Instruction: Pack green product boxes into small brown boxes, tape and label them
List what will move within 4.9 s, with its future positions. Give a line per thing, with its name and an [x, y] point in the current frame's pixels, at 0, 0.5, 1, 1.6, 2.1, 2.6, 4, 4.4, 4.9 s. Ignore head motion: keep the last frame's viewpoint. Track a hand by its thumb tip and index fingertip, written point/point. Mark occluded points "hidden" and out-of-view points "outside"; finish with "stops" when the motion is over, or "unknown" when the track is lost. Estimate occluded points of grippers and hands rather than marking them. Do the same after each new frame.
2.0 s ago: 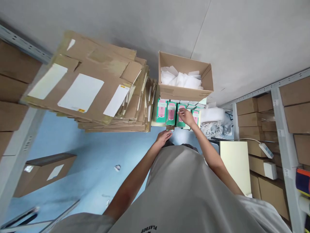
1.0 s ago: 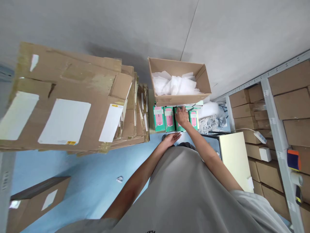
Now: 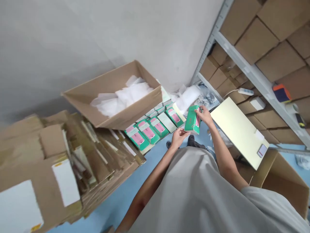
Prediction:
green product box with pink picture: [193, 120] [228, 116] [249, 112] [263, 109] [259, 107] [263, 107] [257, 108] [257, 111] [256, 108]
left hand: [191, 132]/[184, 132] [227, 113]/[220, 109] [252, 102]/[246, 104] [261, 102]/[258, 100] [259, 101]/[256, 97] [258, 112]/[249, 112] [246, 118]/[237, 111] [247, 117]/[237, 116] [247, 118]/[241, 114]
right hand: [195, 110]/[197, 107] [231, 118]/[225, 120] [239, 120]/[239, 119] [255, 115]/[246, 117] [248, 115]/[253, 112] [258, 115]/[253, 111] [259, 102]/[258, 100] [261, 105]/[255, 103] [258, 103]/[259, 102]

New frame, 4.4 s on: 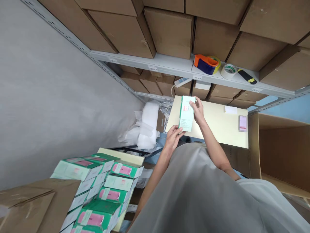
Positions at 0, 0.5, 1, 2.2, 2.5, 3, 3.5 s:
left hand: [183, 128]/[177, 129] [186, 128]/[178, 127] [183, 126]/[178, 123] [185, 125]/[178, 118] [188, 125]/[178, 117] [186, 125]/[180, 122] [186, 123]/[179, 121]

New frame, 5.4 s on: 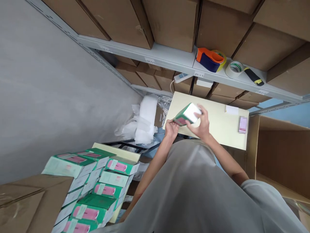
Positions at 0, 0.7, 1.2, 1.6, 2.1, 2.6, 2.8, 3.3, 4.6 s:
green product box with pink picture: [187, 115] [185, 120] [184, 119] [180, 109] [177, 104] stops
right hand: [186, 122]/[192, 114] [183, 121]/[177, 128] [190, 116]/[189, 119] [186, 101]/[189, 105] [178, 96]/[180, 96] [176, 101]/[178, 98] [171, 108]/[174, 106] [134, 155]/[136, 151] outside

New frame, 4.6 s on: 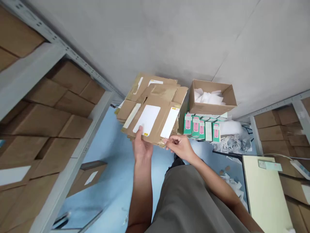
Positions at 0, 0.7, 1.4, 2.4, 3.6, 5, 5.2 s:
small brown cardboard box with white labels: [152, 117] [268, 160] [289, 204] [298, 208] [292, 207] [292, 205] outside
left hand: [142, 125]/[143, 123] [263, 155]/[250, 148] [277, 184]/[275, 180] [284, 192]/[280, 188] [275, 193]/[275, 191] [276, 185]/[275, 185] [294, 189]/[292, 189]
right hand: [160, 140]/[167, 149] [302, 189]/[295, 183] [284, 222]/[280, 219] unknown

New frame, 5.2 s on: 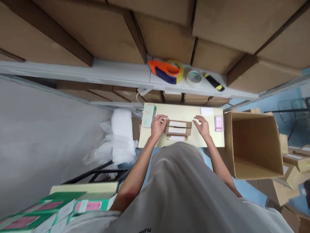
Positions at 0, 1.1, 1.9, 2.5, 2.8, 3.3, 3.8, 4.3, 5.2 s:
orange and blue tape dispenser: [166, 71] [168, 69] [183, 116] [184, 128] [185, 131] [189, 132] [189, 136] [187, 133] [179, 128]
left hand: [167, 117]/[168, 117] [162, 96]/[166, 94] [179, 129]/[177, 126] [178, 134]/[176, 128] [179, 131]/[177, 123] [186, 133]/[183, 132] [184, 139]/[181, 137] [167, 129]/[166, 131] [168, 124]/[168, 127]
right hand: [193, 119]/[193, 118] [165, 77]/[167, 70] [179, 125]/[179, 119] [180, 134]/[179, 127] [181, 140]/[181, 129] [187, 142]/[185, 135] [186, 148]/[188, 142] [187, 139]/[191, 138] [174, 132]/[184, 132]

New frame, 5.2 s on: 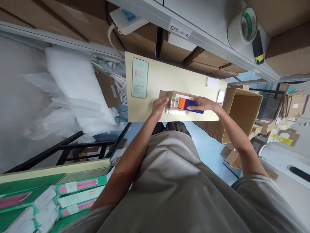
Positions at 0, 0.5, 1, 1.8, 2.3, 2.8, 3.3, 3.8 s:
orange and blue tape dispenser: [190, 105] [191, 105] [201, 107] [211, 107] [211, 107] [203, 106] [207, 105] [207, 104]
right hand: [186, 110]/[194, 109] [186, 111]/[194, 110] [195, 113]/[202, 113] [208, 111]/[212, 112] [210, 112]/[211, 111] [202, 109]/[202, 108] [204, 109]/[204, 106] [206, 108]/[205, 104]

